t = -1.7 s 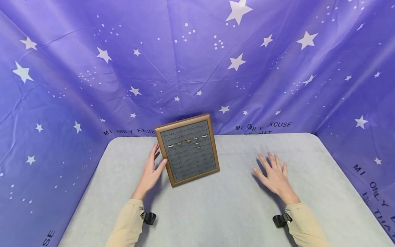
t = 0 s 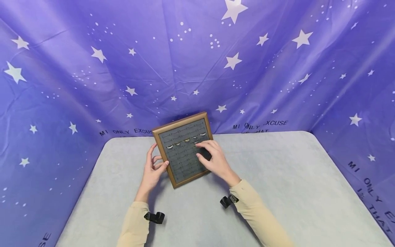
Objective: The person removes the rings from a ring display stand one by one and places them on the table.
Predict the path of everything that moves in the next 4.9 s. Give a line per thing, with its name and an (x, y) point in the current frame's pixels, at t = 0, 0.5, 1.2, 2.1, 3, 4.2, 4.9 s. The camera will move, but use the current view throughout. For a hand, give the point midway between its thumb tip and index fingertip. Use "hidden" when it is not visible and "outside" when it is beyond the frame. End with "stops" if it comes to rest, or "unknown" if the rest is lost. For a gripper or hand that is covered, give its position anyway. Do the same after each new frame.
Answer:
silver ring: (170, 146) (170, 146) (170, 146) (170, 150) (173, 145) (190, 149) (208, 154)
right hand: (199, 150) (182, 150) (172, 150) (172, 151) (176, 148) (193, 151) (211, 156)

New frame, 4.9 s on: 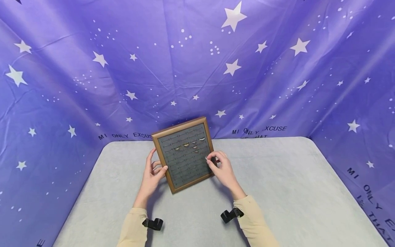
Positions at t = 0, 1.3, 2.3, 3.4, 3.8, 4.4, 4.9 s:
silver ring: (207, 158) (232, 165) (240, 166) hidden hidden hidden (239, 165)
right hand: (210, 160) (236, 167) (244, 167) (237, 165) (235, 166) (226, 167) (213, 156)

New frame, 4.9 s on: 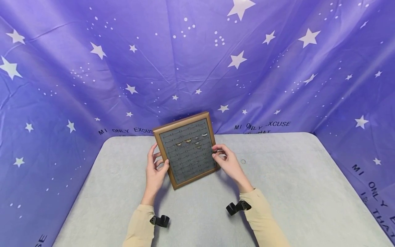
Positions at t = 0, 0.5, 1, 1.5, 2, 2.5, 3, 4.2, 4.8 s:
thin gold ring: (179, 144) (179, 144) (179, 144) (179, 144) (179, 144) (180, 147) (183, 148) (198, 159) (209, 162)
right hand: (216, 153) (202, 148) (194, 147) (184, 146) (182, 147) (183, 149) (185, 151) (201, 161) (213, 164)

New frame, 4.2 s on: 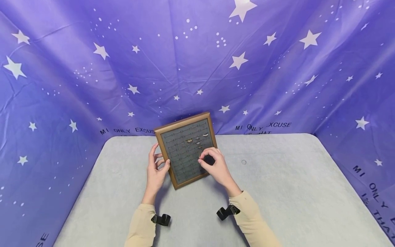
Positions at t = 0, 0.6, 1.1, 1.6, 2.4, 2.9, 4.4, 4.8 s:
thin gold ring: (199, 159) (210, 162) (223, 163) (232, 165) (246, 168) (245, 169) hidden hidden
right hand: (202, 161) (213, 164) (226, 164) (236, 165) (250, 168) (249, 170) (244, 165) (232, 163)

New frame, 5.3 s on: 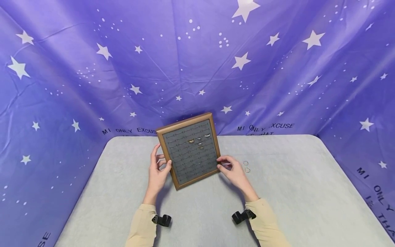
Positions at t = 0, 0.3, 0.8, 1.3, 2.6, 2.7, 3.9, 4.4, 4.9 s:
wide gold ring: (191, 141) (191, 141) (191, 141) (191, 141) (195, 143) (195, 143) (210, 158) (217, 162) (224, 161)
right hand: (221, 164) (215, 160) (205, 147) (197, 141) (198, 145) (199, 146) (214, 161) (220, 164) (228, 165)

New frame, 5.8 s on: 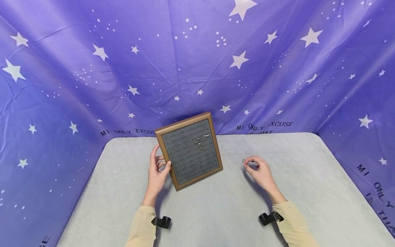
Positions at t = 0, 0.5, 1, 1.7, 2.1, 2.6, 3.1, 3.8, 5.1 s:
wide gold ring: (244, 161) (251, 166) (254, 169) (256, 168) (257, 168) hidden hidden (256, 169) (256, 169)
right hand: (248, 166) (255, 168) (259, 171) (262, 172) (261, 169) (248, 165) (233, 159) (220, 147) (201, 140)

